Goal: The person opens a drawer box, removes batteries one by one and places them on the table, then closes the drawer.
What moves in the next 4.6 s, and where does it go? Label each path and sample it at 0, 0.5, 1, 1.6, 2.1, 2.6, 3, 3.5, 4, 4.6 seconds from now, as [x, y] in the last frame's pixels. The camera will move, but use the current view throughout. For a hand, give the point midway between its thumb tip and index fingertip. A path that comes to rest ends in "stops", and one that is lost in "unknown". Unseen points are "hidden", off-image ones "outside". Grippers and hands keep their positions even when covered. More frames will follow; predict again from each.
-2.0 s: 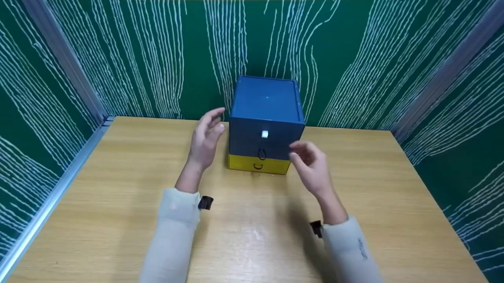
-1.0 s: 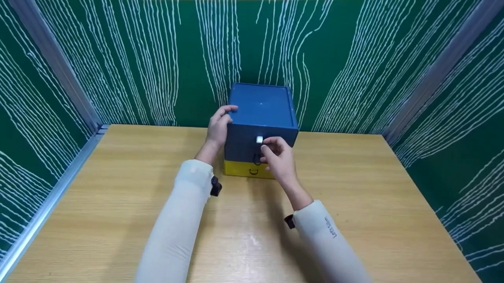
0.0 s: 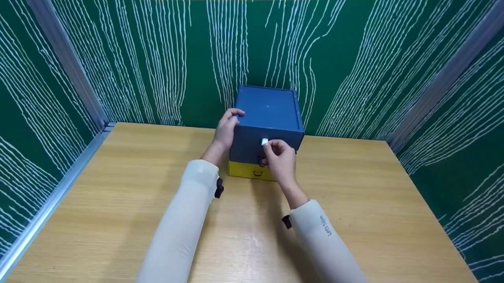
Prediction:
blue drawer with white handle: [265, 139] [266, 142] [266, 144] [266, 147] [266, 150] [267, 152] [267, 155] [267, 158] stops
right hand: [276, 143] [276, 147] [277, 150] [277, 156] [278, 163] [277, 170] [278, 175] [278, 181] [279, 183] [280, 186]

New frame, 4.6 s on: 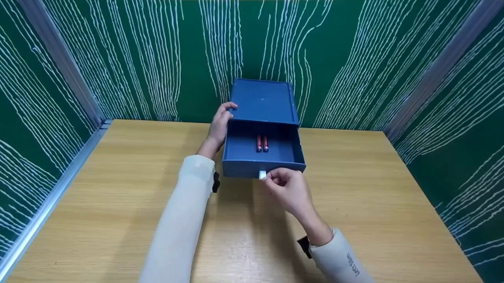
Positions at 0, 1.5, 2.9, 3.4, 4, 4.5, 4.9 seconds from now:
right hand: [276, 177] [277, 144] [272, 142] stops

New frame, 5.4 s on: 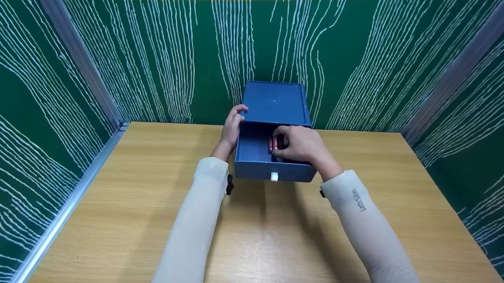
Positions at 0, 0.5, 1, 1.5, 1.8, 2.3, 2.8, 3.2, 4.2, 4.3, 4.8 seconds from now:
red battery: [275, 143] [274, 141] [275, 133] [279, 130] [282, 129] [292, 126] [300, 125] [307, 126] [319, 130] [321, 131] [324, 135]
right hand: [283, 143] [282, 141] [284, 134] [288, 130] [290, 130] [299, 127] [308, 125] [314, 125] [327, 130] [328, 130] [331, 135]

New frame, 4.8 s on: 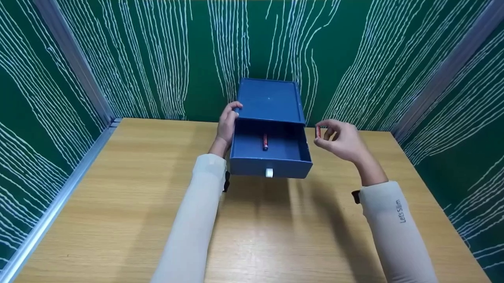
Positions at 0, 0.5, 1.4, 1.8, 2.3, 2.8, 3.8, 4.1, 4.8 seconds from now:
red battery: [318, 132] [320, 136] [318, 146] [317, 150] [315, 155] [315, 160] [314, 168] [313, 171] [312, 176]
right hand: [324, 133] [327, 137] [325, 146] [324, 150] [322, 154] [323, 160] [322, 169] [321, 172] [319, 176]

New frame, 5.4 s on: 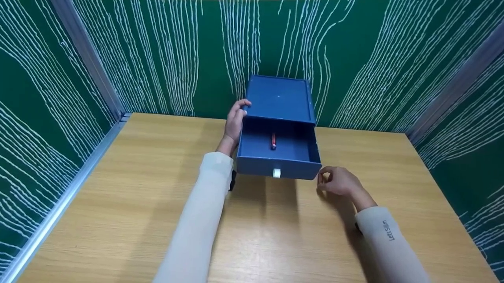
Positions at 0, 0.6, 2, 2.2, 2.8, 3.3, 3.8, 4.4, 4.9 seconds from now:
right hand: [328, 179] [329, 180] [331, 167] [333, 165] [334, 162] [335, 157] [339, 148] [339, 142] [340, 138]

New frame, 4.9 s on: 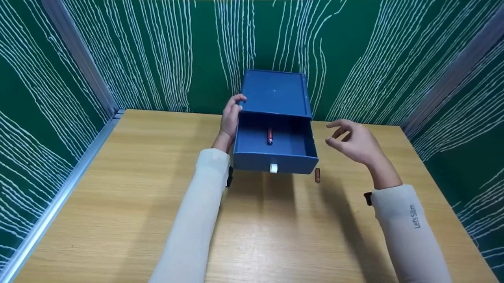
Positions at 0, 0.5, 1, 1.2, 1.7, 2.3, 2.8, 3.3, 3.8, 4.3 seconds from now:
right hand: [336, 132] [337, 129] [335, 125] [331, 123] [322, 121] [309, 118] [300, 120] [291, 123] [282, 126] [281, 129]

